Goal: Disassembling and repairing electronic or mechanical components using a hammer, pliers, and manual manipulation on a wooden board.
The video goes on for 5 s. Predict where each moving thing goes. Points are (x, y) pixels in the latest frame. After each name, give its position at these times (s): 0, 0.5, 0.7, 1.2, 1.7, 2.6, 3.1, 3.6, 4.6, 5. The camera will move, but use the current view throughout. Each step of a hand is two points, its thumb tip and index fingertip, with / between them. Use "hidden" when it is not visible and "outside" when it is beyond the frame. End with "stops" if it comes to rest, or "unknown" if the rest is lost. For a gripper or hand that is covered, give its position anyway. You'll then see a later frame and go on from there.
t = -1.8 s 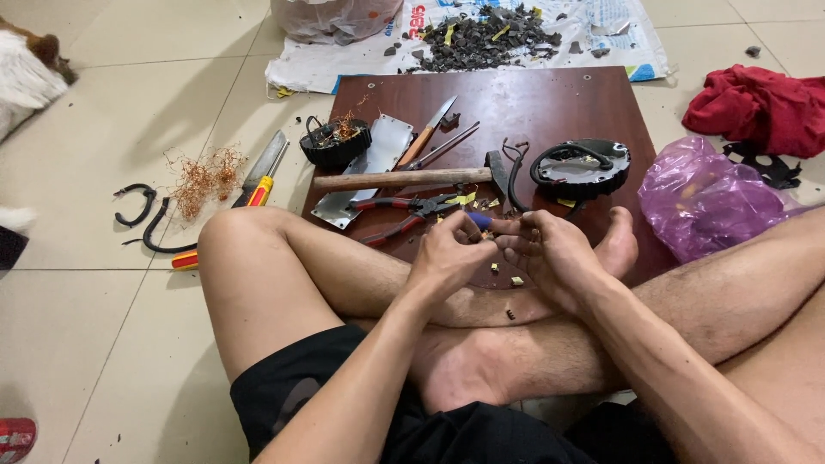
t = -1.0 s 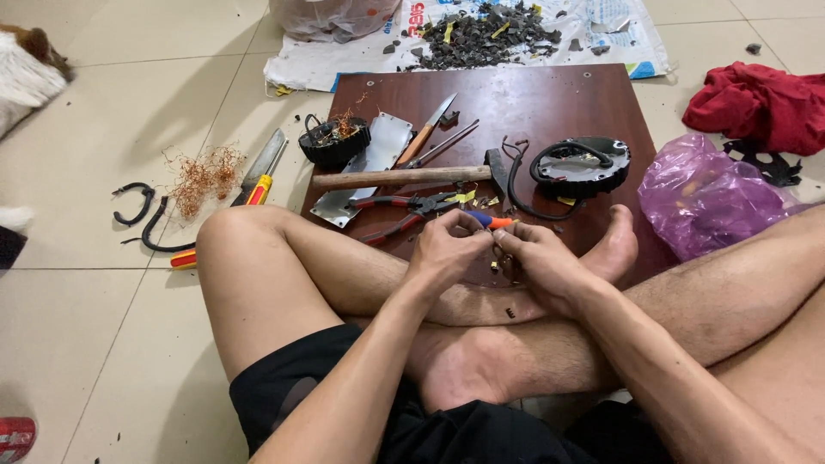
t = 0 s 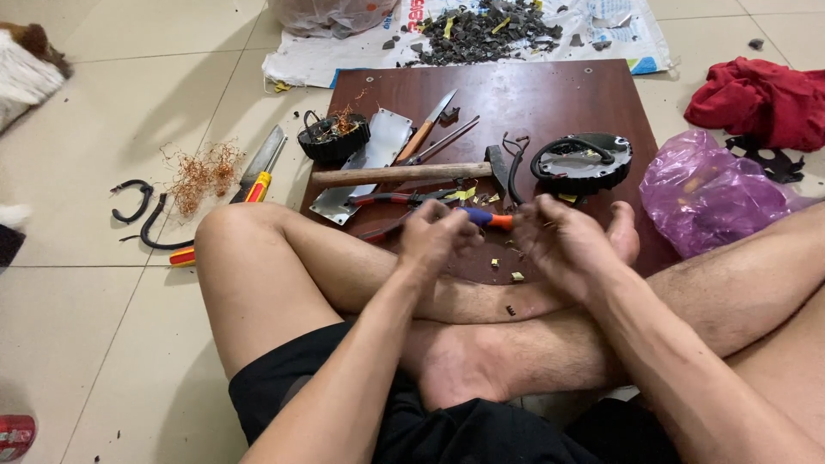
small wire-wound transformer: (468, 219) (465, 214) (485, 223) (486, 228) (485, 226) (489, 227) (487, 245) (491, 240) (498, 227) (488, 236)
left hand: (468, 220)/(460, 215) (461, 202)/(462, 214) (486, 211)/(479, 224) (483, 227)/(484, 221) (475, 220)/(479, 220) (478, 224)/(480, 224) (475, 245)/(481, 237) (485, 249)/(490, 237) (505, 229)/(501, 223) (370, 131)/(373, 138)
right hand: (543, 197)/(539, 204) (515, 216)/(517, 211) (490, 218)/(491, 213) (489, 224)/(491, 235) (491, 226)/(492, 232) (491, 219)/(495, 232) (489, 240)/(488, 248) (488, 235)/(496, 241) (499, 196)/(468, 206) (519, 217)/(518, 203)

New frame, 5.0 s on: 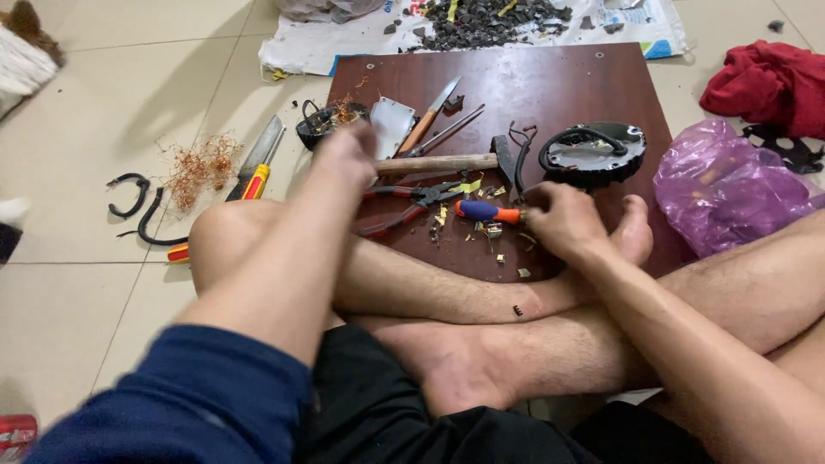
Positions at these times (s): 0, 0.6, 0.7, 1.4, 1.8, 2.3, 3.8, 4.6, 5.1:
blue and orange screwdriver: (499, 214) (538, 162) (546, 165) (518, 194) (509, 195) (526, 193) (517, 197) (510, 195) (508, 197)
wooden-handled hammer: (421, 164) (421, 164) (421, 164) (421, 164) (421, 164) (421, 164) (422, 164) (487, 151) (509, 120)
left hand: (370, 122)/(374, 129) (429, 223)/(424, 215) (428, 224)/(424, 216) (478, 245)/(477, 235) (485, 234)/(483, 230) (490, 234)/(491, 224) (428, 165)/(414, 161) (483, 203)/(456, 243) (492, 199)/(460, 238)
right hand: (526, 210)/(525, 195) (521, 182)/(530, 187) (528, 185)/(533, 193) (504, 206)/(518, 195) (495, 214)/(508, 199) (508, 209)/(519, 204) (498, 217)/(512, 203) (498, 219)/(508, 204) (497, 217)/(501, 187)

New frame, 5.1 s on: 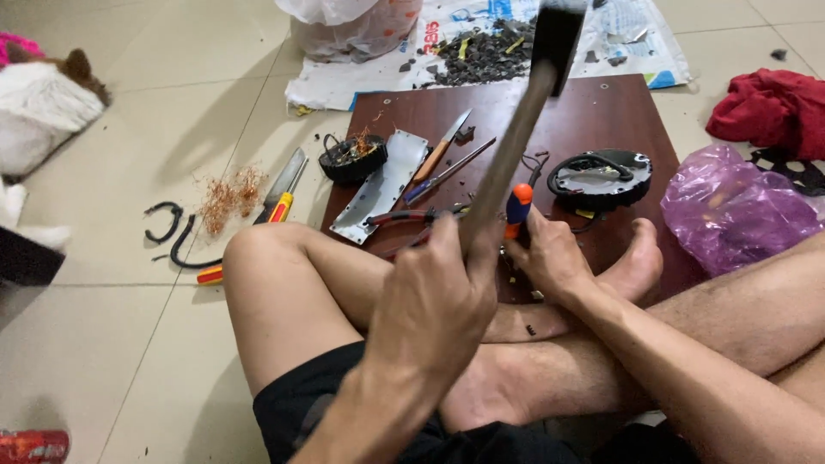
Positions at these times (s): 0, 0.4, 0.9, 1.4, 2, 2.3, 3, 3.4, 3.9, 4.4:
blue and orange screwdriver: (514, 220) (513, 224) (504, 226) (553, 216) (526, 231) (494, 245) stops
wooden-handled hammer: (512, 152) (496, 219) (497, 179) (456, 195) (447, 206) (447, 206) (447, 206) (447, 206) (443, 202) (435, 184)
small wire-wound transformer: hidden hidden hidden (505, 254) (504, 257) (508, 247) (510, 246) (505, 244) (516, 242) (529, 221)
left hand: (498, 222)/(470, 258) (488, 275)/(458, 301) (490, 229)/(468, 264) (463, 209)/(445, 204) (502, 255)/(504, 252) (507, 254)/(510, 237) (497, 248)/(503, 236) (499, 245)/(503, 236) (476, 237)/(474, 236) (412, 229)/(406, 215)
right hand: (506, 240)/(511, 212) (510, 241)/(520, 223) (506, 242)/(510, 219) (541, 239)/(553, 233) (531, 245)/(537, 238) (509, 240)/(510, 236) (513, 238)/(514, 251) (501, 239)/(499, 239) (509, 236)/(510, 240) (526, 214)/(533, 231)

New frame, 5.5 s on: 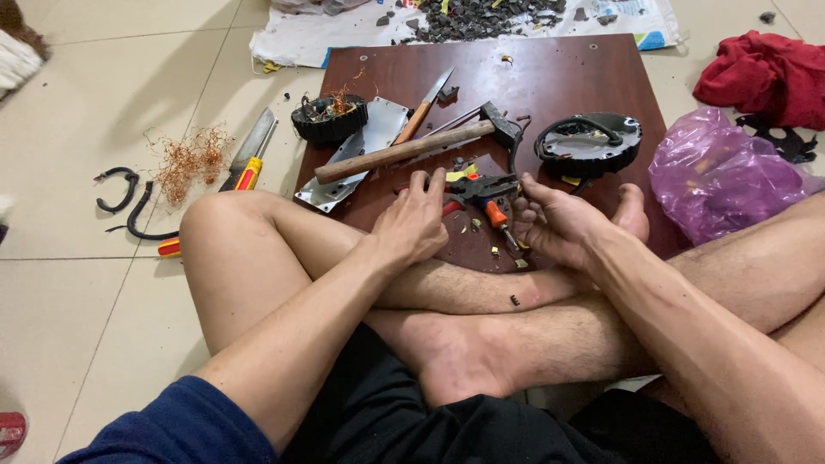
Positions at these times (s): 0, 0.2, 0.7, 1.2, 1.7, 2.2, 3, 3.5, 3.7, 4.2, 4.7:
red and black pliers: (459, 193) (457, 193) (460, 191) (454, 190) (450, 191) (450, 190) (456, 189) (459, 197) (458, 198) (463, 184) (423, 190)
left hand: (429, 225)/(440, 173) (427, 223)/(440, 174) (425, 223)/(434, 201) (422, 220)/(430, 192) (423, 222)/(429, 199) (424, 219)/(427, 198) (428, 217)/(431, 196) (426, 223)/(437, 214) (430, 225)/(440, 222) (436, 209)/(445, 214) (408, 209)/(403, 191)
right hand: (522, 169)/(530, 193) (520, 172)/(533, 191) (520, 168)/(530, 185) (526, 172)/(533, 188) (520, 173)/(523, 176) (515, 174)/(514, 176) (509, 176)/(514, 166) (504, 186)/(504, 188) (504, 186)/(503, 192) (502, 196)/(504, 186) (500, 199)/(494, 182)

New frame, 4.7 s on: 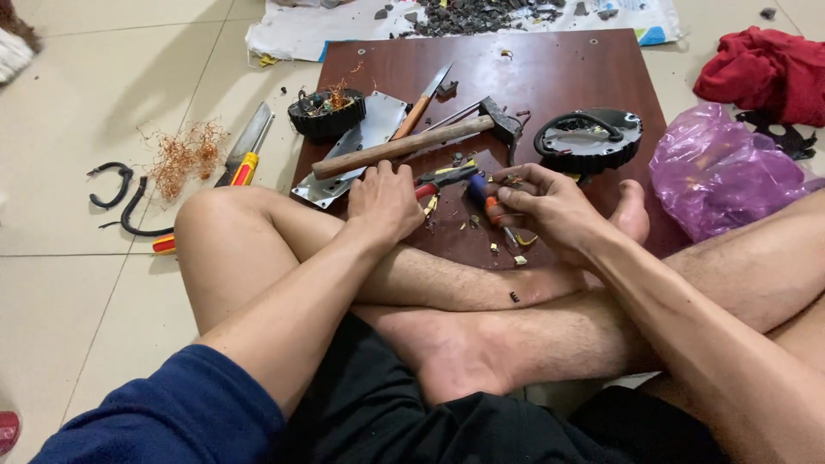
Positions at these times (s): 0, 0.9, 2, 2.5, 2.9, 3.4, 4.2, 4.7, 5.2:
red and black pliers: (423, 184) (401, 192) stops
small wire-wound transformer: (505, 184) (482, 206) (489, 192) (490, 197) (491, 200) (474, 198) (463, 192) (474, 203) (470, 211)
left hand: (407, 204)/(402, 186) (479, 200)/(481, 192) (488, 206)/(484, 187) (485, 200)/(483, 194) (489, 205)/(486, 192) (469, 191)/(481, 191) (461, 190)/(455, 178) (474, 198)/(468, 184) (471, 208)/(468, 195)
right hand: (500, 193)/(494, 177) (484, 205)/(474, 211) (493, 191)/(491, 199) (491, 197)/(490, 200) (495, 205)/(491, 197) (497, 205)/(495, 187) (507, 199)/(509, 187) (540, 176)/(554, 174) (482, 225)/(466, 194)

